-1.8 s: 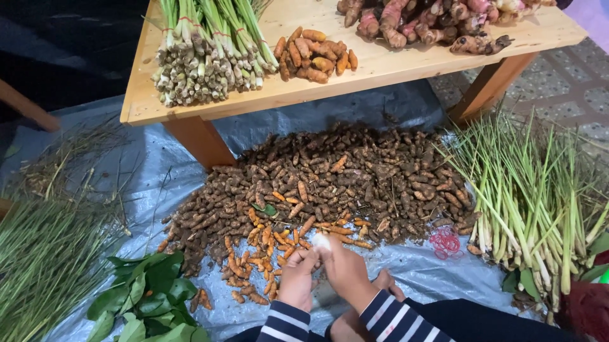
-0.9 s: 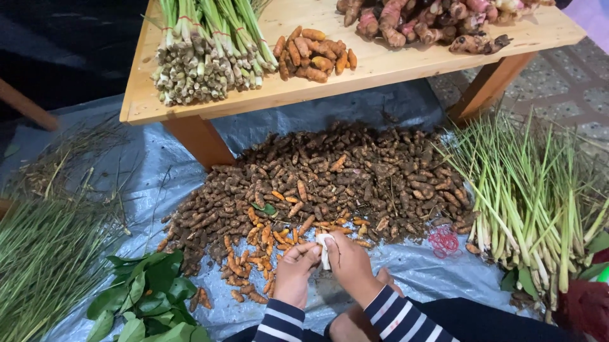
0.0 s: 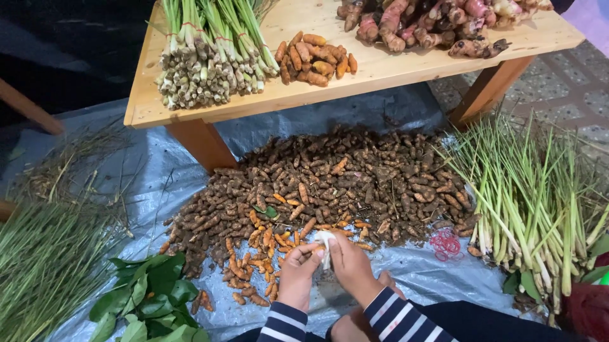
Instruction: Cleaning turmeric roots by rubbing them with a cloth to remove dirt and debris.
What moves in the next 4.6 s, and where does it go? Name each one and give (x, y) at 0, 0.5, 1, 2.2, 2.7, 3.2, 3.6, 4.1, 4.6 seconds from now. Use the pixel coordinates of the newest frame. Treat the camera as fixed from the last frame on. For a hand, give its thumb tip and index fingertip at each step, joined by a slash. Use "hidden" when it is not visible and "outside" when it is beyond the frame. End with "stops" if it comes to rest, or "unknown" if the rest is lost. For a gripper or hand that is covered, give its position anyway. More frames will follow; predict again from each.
white cloth: (325, 244) (323, 248) (326, 243) (358, 218) (393, 72) (373, 71) (397, 169) (370, 242) (361, 239)
short orange turmeric root: (318, 249) (318, 247) (317, 245) (336, 208) (378, 54) (361, 58) stops
left hand: (319, 255)/(318, 246) (317, 252)/(316, 245) (307, 247)/(308, 242) unknown
right hand: (332, 242)/(328, 236) (330, 242)/(331, 246) (331, 242)/(326, 243) (347, 216)/(350, 209) (385, 69)/(392, 72) (372, 68)/(377, 66) (409, 153)/(396, 151) (374, 229)/(368, 232) (358, 240)/(353, 241)

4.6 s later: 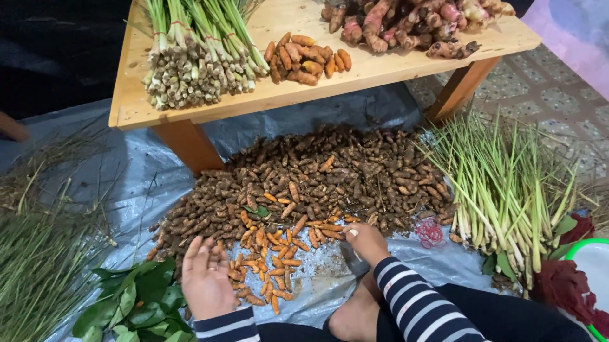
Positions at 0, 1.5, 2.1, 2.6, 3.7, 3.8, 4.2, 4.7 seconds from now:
white cloth: (352, 234) (367, 212) (329, 235) (324, 239) (346, 218) (350, 214) (318, 235) (343, 223)
long orange turmeric root: hidden (298, 221) (322, 248) (317, 247) (299, 238) (307, 236) (311, 243) (313, 232)
left hand: (203, 251)/(200, 238) (288, 242)/(297, 242) (320, 257)/(320, 255) (321, 253)/(320, 254) (311, 248)/(303, 224) (311, 249)/(306, 228) (321, 256)/(318, 249) (317, 248)/(314, 238)
right hand: (349, 235)/(344, 236) (381, 210)/(369, 198) (342, 230)/(339, 227) (333, 233)/(330, 234) (365, 214)/(356, 206) (365, 216)/(361, 205) (325, 237)/(318, 221) (354, 218)/(347, 211)

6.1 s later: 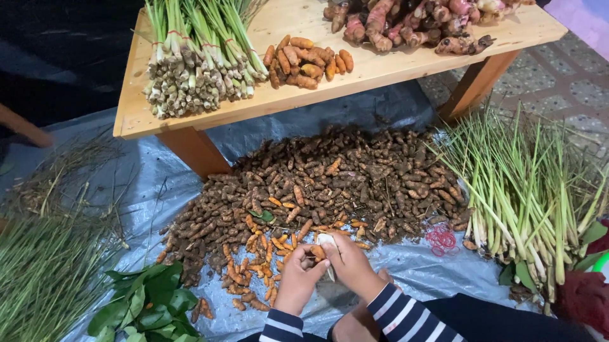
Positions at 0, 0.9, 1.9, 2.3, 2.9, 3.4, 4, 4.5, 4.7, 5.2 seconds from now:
white cloth: (327, 247) (327, 254) (351, 234) (336, 227) (346, 238) (331, 245) (343, 236) (335, 237) (359, 229) (333, 239)
long orange turmeric root: (317, 252) (314, 252) (315, 248) (307, 247) (311, 247) (304, 246) (317, 247) (322, 252) (318, 246) (311, 244)
left hand: (324, 264)/(321, 252) (320, 257)/(317, 251) (297, 249)/(300, 233) (296, 246)/(302, 227) (313, 253)/(304, 228) (299, 248)/(297, 243) (306, 252)/(306, 252) (313, 254)/(309, 260) (307, 252)/(305, 257) (299, 250)/(298, 256)
right hand: (327, 246)/(323, 243) (330, 245)/(328, 242) (374, 217)/(350, 220) (340, 239)/(344, 216) (348, 235)/(348, 217) (324, 255)/(325, 231) (353, 228)/(346, 214) (336, 238)/(332, 224) (358, 228)/(357, 213) (339, 252)/(325, 238)

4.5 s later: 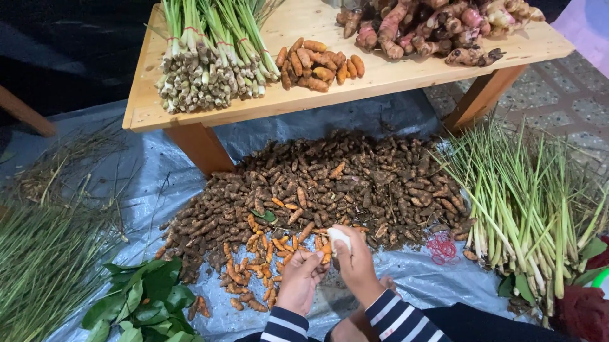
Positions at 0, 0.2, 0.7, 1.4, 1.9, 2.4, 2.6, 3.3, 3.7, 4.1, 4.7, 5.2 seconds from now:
white cloth: (339, 238) (364, 232) (336, 241) (352, 232) (328, 246) (333, 242) (328, 241) (327, 246) (351, 242) (335, 250) (337, 244) (323, 244)
long orange turmeric root: (325, 253) (321, 247) (314, 245) (319, 244) (314, 249) (311, 240) (313, 243) (316, 252) (309, 246) (315, 249) (324, 249) (313, 254)
left hand: (316, 254)/(312, 260) (310, 252)/(308, 258) (302, 250)/(300, 257) (310, 251)/(314, 249) (313, 257)/(308, 248) (317, 256)/(308, 231) (321, 261)/(308, 238) (326, 263)/(324, 259) (309, 252)/(308, 239) (317, 254)/(313, 244) (316, 251)/(320, 245) (320, 259)/(319, 252)
right hand: (340, 240)/(337, 225) (363, 231)/(362, 215) (342, 253)/(329, 240) (350, 244)/(346, 228) (341, 256)/(324, 247) (340, 244)/(334, 231) (335, 247)/(329, 230) (328, 249)/(323, 238) (359, 227)/(347, 220) (336, 242)/(331, 234) (337, 240)/(334, 233) (327, 248)/(326, 238)

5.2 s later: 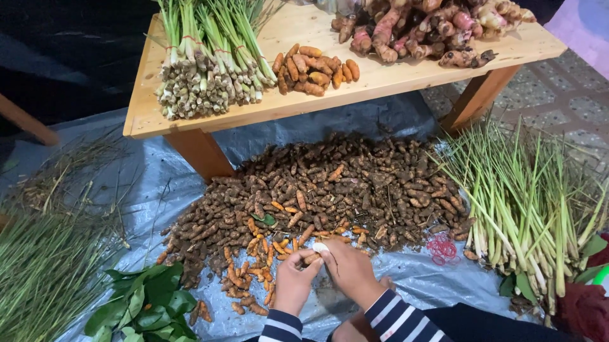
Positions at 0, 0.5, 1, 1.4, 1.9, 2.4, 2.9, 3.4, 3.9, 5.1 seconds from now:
white cloth: (321, 248) (346, 246) (320, 253) (331, 246) (339, 237) (346, 236) (341, 250) (333, 263) (356, 248) hidden
long orange turmeric root: (311, 257) (302, 257) (318, 262) (320, 249) (326, 254) (330, 258) (332, 266) (312, 255) (345, 237) hidden
left hand: (318, 262)/(317, 256) (286, 247)/(300, 240) (321, 274)/(316, 243) (324, 269)/(319, 244) (328, 273)/(321, 245) (330, 278)/(323, 248) (330, 283)/(328, 252) (294, 253)/(297, 247) (245, 254)/(256, 250) (264, 253)/(264, 244)
right hand: (325, 252)/(323, 242) (356, 230)/(343, 225) (328, 262)/(316, 258) (343, 254)/(329, 249) (347, 245)/(337, 236) (352, 234)/(345, 223) (342, 240)/(333, 237) (324, 272)/(318, 255) (341, 241)/(342, 242) (303, 259)/(296, 252)

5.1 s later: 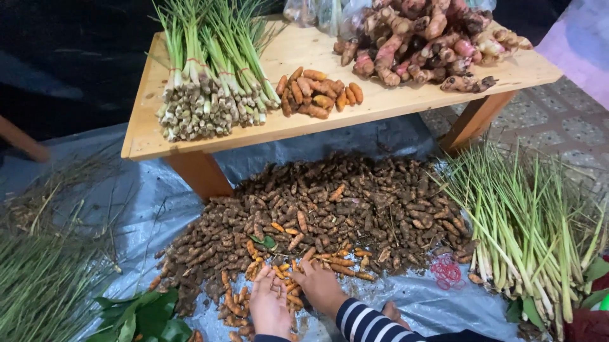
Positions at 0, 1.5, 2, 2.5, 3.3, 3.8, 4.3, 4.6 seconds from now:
white cloth: hidden (379, 246) hidden hidden hidden (425, 302) (331, 288) (357, 265)
slender orange turmeric root: hidden hidden hidden hidden hidden (284, 274) (316, 290) (331, 287)
left hand: (266, 277)/(267, 267) (266, 264)/(263, 258) (186, 299)/(186, 298) (271, 309)/(278, 305) (282, 307)/(275, 306) (282, 286)/(281, 280) (333, 305)/(332, 299) (327, 293)/(325, 281)
right hand: (306, 282)/(298, 274) (371, 220)/(364, 237) (386, 311)/(380, 320) (389, 314)/(384, 318) (396, 317)/(391, 319) (436, 301)/(423, 262) (340, 283)/(334, 270) (363, 259)/(347, 247)

